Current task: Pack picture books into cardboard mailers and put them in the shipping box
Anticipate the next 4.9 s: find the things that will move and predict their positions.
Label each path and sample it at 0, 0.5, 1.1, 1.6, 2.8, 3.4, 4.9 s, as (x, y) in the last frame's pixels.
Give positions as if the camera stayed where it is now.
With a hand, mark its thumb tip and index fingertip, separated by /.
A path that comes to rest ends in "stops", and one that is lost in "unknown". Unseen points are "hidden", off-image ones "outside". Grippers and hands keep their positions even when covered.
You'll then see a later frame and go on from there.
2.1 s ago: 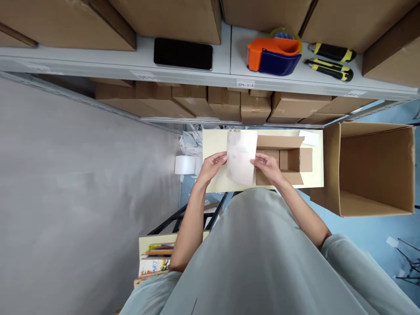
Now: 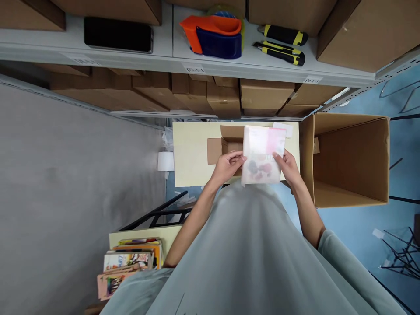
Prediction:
picture book in translucent sleeve: (263, 155) (247, 145) (241, 151) (241, 154) (246, 150) hidden hidden
small brown cardboard mailer box: (233, 144) (233, 144) (244, 152) (245, 157) (247, 149) (246, 154) (246, 160)
left hand: (248, 157)/(246, 156) (242, 152)/(238, 154) (214, 157)/(210, 150) (212, 157)/(211, 152) (229, 162)/(222, 144) (228, 156)/(230, 150) (228, 160)/(229, 158)
right hand: (273, 152)/(270, 150) (257, 147)/(254, 140) (250, 150)/(243, 147) (250, 152)/(245, 147) (264, 165)/(267, 152) (264, 159)/(265, 154) (265, 159)/(265, 157)

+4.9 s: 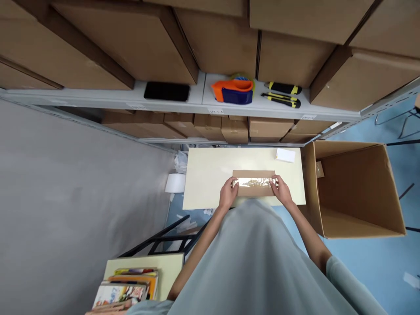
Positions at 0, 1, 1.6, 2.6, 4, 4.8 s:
orange and blue tape dispenser: (234, 90) (233, 92) (253, 151) (259, 190) (255, 192) (255, 182)
left hand: (237, 183)/(238, 181) (230, 105)/(233, 97) (223, 170)/(220, 159) (240, 191)/(241, 192) (231, 189)/(230, 191) (229, 183)/(228, 185)
right hand: (271, 182)/(271, 180) (233, 101)/(238, 88) (245, 164)/(252, 153) (254, 204)/(261, 195) (251, 204)/(263, 201) (249, 192)/(263, 189)

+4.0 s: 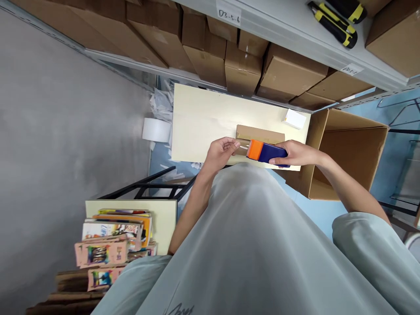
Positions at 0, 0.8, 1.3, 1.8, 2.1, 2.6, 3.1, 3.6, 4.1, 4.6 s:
small brown cardboard mailer box: (260, 140) (260, 140) (260, 140) (259, 144) (261, 146) (260, 145) (255, 144) (251, 144) (250, 144) (260, 144)
orange and blue tape dispenser: (268, 152) (264, 141) (263, 143) (263, 143) (265, 145) (290, 149) (308, 151) (307, 150) (295, 150) (306, 129)
left hand: (243, 143)/(238, 146) (232, 138)/(229, 140) (237, 141)/(233, 139) (252, 159)/(236, 130) (255, 158)/(247, 127) (255, 157)/(245, 129) (253, 156)/(242, 127) (253, 157)/(241, 127) (255, 159)/(243, 127) (290, 154)/(306, 126)
right hand: (268, 164)/(277, 163) (260, 151)/(274, 150) (258, 152)/(268, 151) (256, 152)/(268, 150) (259, 152)/(272, 150) (285, 158)/(292, 157) (308, 159)/(310, 159) (304, 158)/(309, 157) (284, 157)/(283, 153) (302, 138)/(306, 132)

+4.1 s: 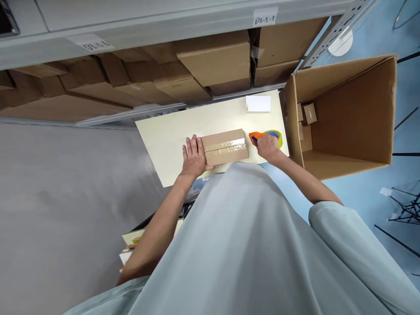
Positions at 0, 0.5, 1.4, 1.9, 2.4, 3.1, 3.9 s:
orange and blue tape dispenser: (266, 139) (247, 118) outside outside stops
left hand: (223, 165)/(199, 137) (236, 155)/(226, 122) (109, 52)/outside (191, 140)/(178, 115) (241, 157)/(240, 141) (213, 150)/(190, 137) (211, 152)/(193, 138)
right hand: (253, 152)/(254, 146) (243, 132)/(251, 121) outside (217, 121)/(220, 99) (244, 133)/(243, 125) (234, 140)/(247, 126) (230, 146)/(237, 128)

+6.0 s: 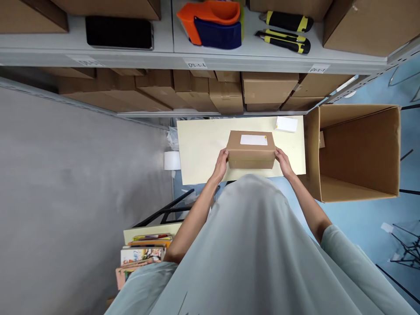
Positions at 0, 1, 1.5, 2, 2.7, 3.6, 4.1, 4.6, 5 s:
white shipping label: hidden hidden hidden (285, 123) (284, 124) (305, 124) (303, 129) (304, 126) (305, 123)
left hand: (226, 150)/(230, 149) (232, 158)/(232, 147) (263, 137)/(260, 126) (278, 134)/(275, 124) (276, 132)/(275, 123) (289, 134)/(291, 123) (286, 136)/(291, 126) stops
right hand: (275, 150)/(271, 144) (269, 156)/(269, 146) (287, 140)/(285, 136) (276, 130)/(274, 126) (278, 129)/(274, 129) (315, 118)/(312, 122) (310, 131)/(307, 135) unknown

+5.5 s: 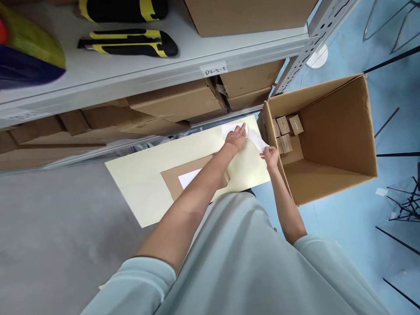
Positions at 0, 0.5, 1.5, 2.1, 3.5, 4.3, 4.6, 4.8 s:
white shipping label: (257, 141) (251, 156) (136, 224) (131, 230) (145, 217) (93, 238) (76, 253) (74, 255)
white label backing paper: hidden hidden hidden hidden (149, 204) (65, 240) hidden hidden
left hand: (245, 147)/(248, 130) (240, 140)/(243, 142) (106, 246)/(134, 221) (100, 255)/(117, 244) (103, 236)/(114, 232) outside (24, 220)/(31, 222) (49, 236)/(91, 228)
right hand: (264, 146)/(265, 149) (253, 167)/(252, 166) (147, 234)/(174, 215) (141, 240)/(170, 220) (155, 222)/(168, 219) (89, 248)/(112, 241) (64, 266)/(103, 247) (69, 273)/(99, 253)

